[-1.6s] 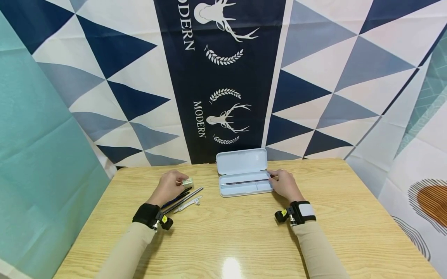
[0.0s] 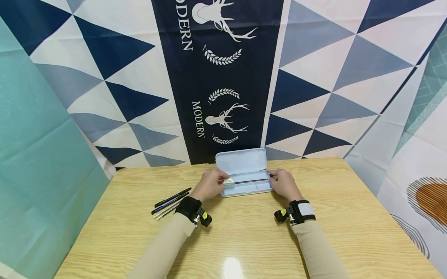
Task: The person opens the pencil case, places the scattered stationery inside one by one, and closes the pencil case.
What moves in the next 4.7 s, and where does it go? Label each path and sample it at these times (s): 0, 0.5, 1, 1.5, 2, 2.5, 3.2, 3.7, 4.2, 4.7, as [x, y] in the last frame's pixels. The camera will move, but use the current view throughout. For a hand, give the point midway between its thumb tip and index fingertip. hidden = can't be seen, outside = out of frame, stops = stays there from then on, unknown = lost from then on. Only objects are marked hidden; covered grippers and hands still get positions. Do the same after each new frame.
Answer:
small pale green and white eraser: [228, 181] [241, 181] [250, 182] [258, 182] [262, 183] stops
left hand: [233, 181] [245, 182] [254, 182] [262, 183] [266, 183] [270, 184] [270, 186] [270, 186] [271, 183] [267, 181]

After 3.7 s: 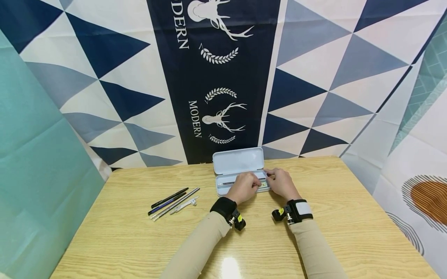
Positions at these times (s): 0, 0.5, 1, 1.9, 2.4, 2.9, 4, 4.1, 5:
left hand: [267, 185] [268, 182] [264, 180] [245, 182] [233, 183] [220, 181] [190, 186] [187, 186] [174, 194]

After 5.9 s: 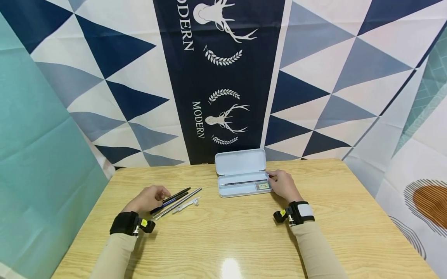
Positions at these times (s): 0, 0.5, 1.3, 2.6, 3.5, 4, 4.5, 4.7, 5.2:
black pen: [172, 196] [173, 196] [174, 196] [176, 180] [190, 179] [201, 178] [213, 177] [217, 177] [226, 178]
left hand: [172, 201] [173, 202] [174, 201] [176, 186] [189, 182] [200, 182] [212, 180] [215, 180] [224, 179]

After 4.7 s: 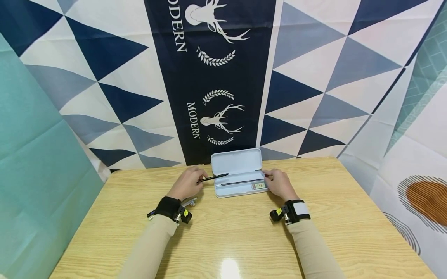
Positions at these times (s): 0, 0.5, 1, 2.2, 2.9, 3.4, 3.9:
black pen: [213, 177] [222, 178] [229, 179] [236, 181] stops
left hand: [211, 181] [220, 180] [226, 179] [232, 182] [233, 184] [232, 184] [231, 178]

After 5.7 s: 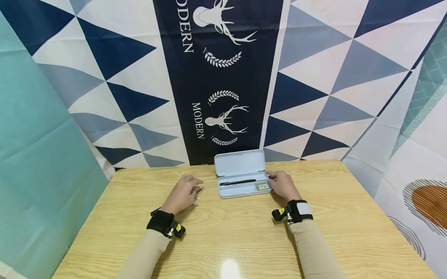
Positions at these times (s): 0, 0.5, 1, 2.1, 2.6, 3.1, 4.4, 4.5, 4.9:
blue pen with black tip: [169, 203] [169, 203] [169, 203] [172, 203] [172, 202] [171, 201] [180, 187] [181, 186] [187, 184]
left hand: [207, 185] [193, 190] [181, 193] [171, 207] [170, 209] [171, 208] [179, 192] [180, 191] [186, 188]

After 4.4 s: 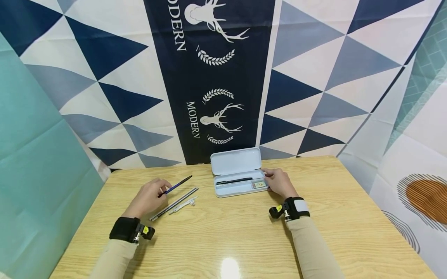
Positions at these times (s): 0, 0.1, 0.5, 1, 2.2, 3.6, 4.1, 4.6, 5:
blue pen with black tip: [175, 187] [176, 186] [182, 183] [191, 180] [215, 175] [235, 175] stops
left hand: [175, 192] [176, 191] [182, 188] [191, 184] [213, 179] [234, 176] [235, 178] stops

